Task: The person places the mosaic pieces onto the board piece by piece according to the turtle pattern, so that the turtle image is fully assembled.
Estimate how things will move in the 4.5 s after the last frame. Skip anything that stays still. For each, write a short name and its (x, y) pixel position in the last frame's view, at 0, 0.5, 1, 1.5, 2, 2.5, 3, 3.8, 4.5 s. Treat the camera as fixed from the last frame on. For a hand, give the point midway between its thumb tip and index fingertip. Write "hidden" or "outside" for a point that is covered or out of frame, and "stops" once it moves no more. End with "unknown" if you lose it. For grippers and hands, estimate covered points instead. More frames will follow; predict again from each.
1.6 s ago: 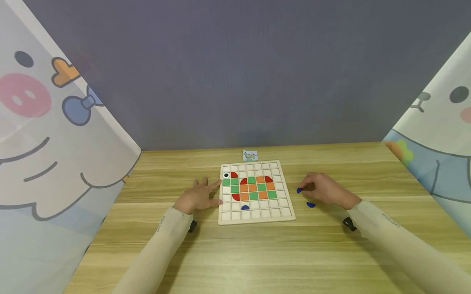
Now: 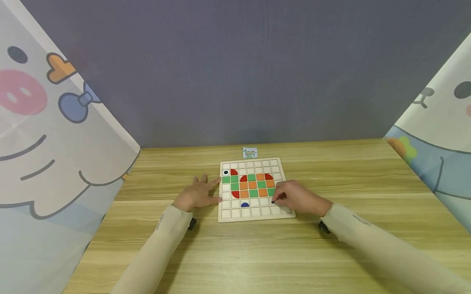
blue semicircle mosaic piece: (310, 202) (310, 202) (310, 202) (312, 202) (312, 197) (311, 194) (306, 188) (277, 184) (279, 181)
right hand: (275, 207) (277, 207) (295, 200) (314, 209) (313, 203) (315, 196) (310, 192) (281, 186) (284, 179)

